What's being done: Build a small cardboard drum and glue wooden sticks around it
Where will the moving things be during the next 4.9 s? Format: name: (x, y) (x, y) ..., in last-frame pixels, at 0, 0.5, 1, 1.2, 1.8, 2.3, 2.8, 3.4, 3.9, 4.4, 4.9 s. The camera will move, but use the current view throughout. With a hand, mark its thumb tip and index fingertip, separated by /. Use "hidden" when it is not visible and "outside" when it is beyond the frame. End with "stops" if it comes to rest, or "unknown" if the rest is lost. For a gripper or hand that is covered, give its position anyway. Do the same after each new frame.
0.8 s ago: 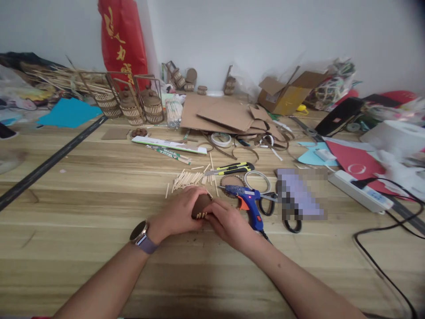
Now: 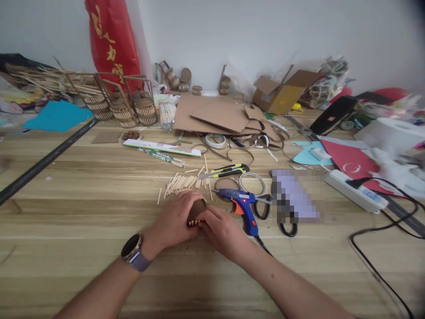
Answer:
blue hot glue gun: (242, 201) (242, 201) (242, 201) (242, 201) (243, 201) (241, 200) (250, 192) (247, 199) (246, 200) (250, 197) (245, 201)
right hand: (202, 221)/(197, 225) (202, 222)/(197, 226) (201, 221)/(197, 226) (201, 221)/(197, 226) (242, 206)/(251, 213) (240, 212)/(250, 219) (243, 204)/(250, 210) (238, 207)/(233, 210) (237, 208)/(238, 213) (238, 203)/(237, 208) (234, 208)/(230, 205)

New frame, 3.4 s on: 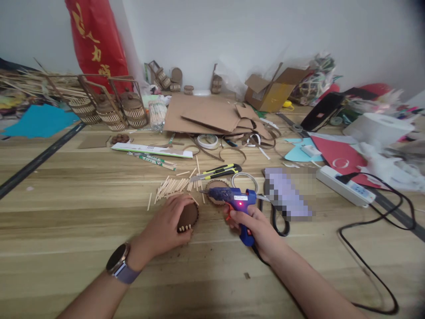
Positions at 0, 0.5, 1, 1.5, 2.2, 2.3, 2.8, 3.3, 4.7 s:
blue hot glue gun: (238, 201) (237, 202) (241, 199) (236, 203) (237, 207) (236, 208) (228, 225) (226, 228) (225, 229)
right hand: (228, 210)/(225, 212) (227, 212)/(229, 216) (229, 205)/(229, 210) (224, 211)/(222, 207) (224, 213)/(225, 213) (224, 214)/(226, 216) (220, 233)/(219, 233) (219, 237)/(215, 227) (218, 236)/(215, 228)

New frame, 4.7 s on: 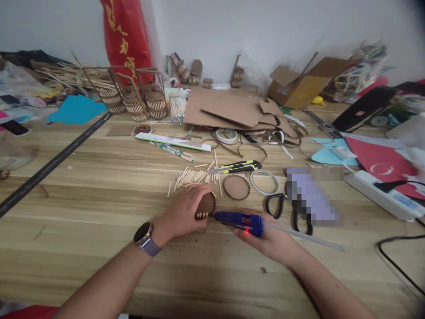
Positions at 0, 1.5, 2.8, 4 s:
blue hot glue gun: (243, 222) (254, 198) stops
right hand: (235, 229)/(231, 221) (252, 196)/(267, 214) (218, 214)/(215, 217) (213, 214)/(208, 217)

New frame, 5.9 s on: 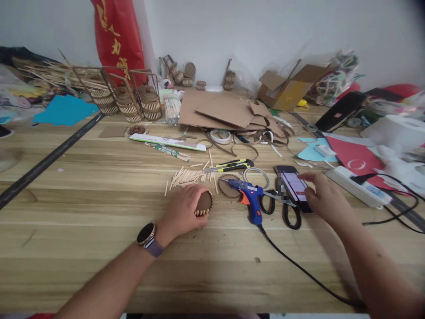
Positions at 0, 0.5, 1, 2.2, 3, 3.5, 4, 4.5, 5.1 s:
small round cardboard drum with sticks: (203, 203) (204, 204) (203, 204) (196, 196) (199, 200) stops
blue hot glue gun: (251, 194) (251, 194) (249, 194) (246, 200) (243, 208) (238, 214) (237, 215) stops
right hand: (307, 185)/(299, 178) (301, 186)/(296, 183) (247, 207)/(256, 214) (233, 209)/(241, 213) (233, 217)/(230, 215) (230, 221)/(231, 220) (228, 221)/(230, 225) stops

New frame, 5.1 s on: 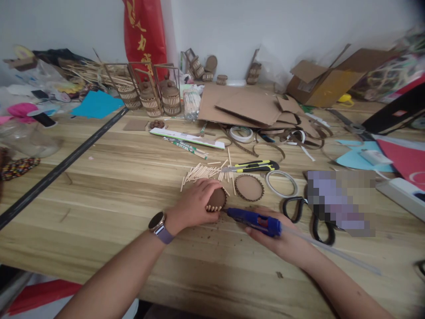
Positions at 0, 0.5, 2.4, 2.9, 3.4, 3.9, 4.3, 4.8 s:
blue hot glue gun: (258, 222) (258, 222) (277, 195) (272, 197) stops
short wooden stick: hidden hidden hidden (215, 167) (215, 167) (225, 208) stops
right hand: (246, 225)/(246, 230) (246, 225)/(245, 228) (275, 200)/(286, 218) (220, 169)/(219, 172) (219, 169)/(216, 171) (227, 208)/(226, 209) (226, 210)/(225, 211) (227, 210)/(225, 213)

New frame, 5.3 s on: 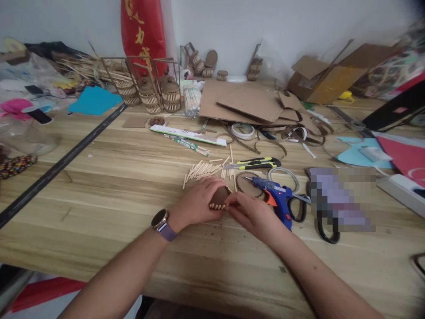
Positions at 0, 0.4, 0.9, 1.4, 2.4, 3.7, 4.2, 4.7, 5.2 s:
blue hot glue gun: (277, 193) (277, 193) (275, 193) (283, 180) (265, 213) (262, 214) (261, 214) (265, 207) (277, 188)
left hand: (222, 209)/(229, 187) (222, 211)/(227, 179) stops
right hand: (229, 207)/(226, 208) (265, 193)/(273, 205) (271, 208)/(279, 210) (280, 194)/(283, 185) (253, 220)/(253, 225) (250, 220)/(246, 222) (250, 221)/(246, 222) (250, 211)/(250, 213) (273, 193)/(269, 195)

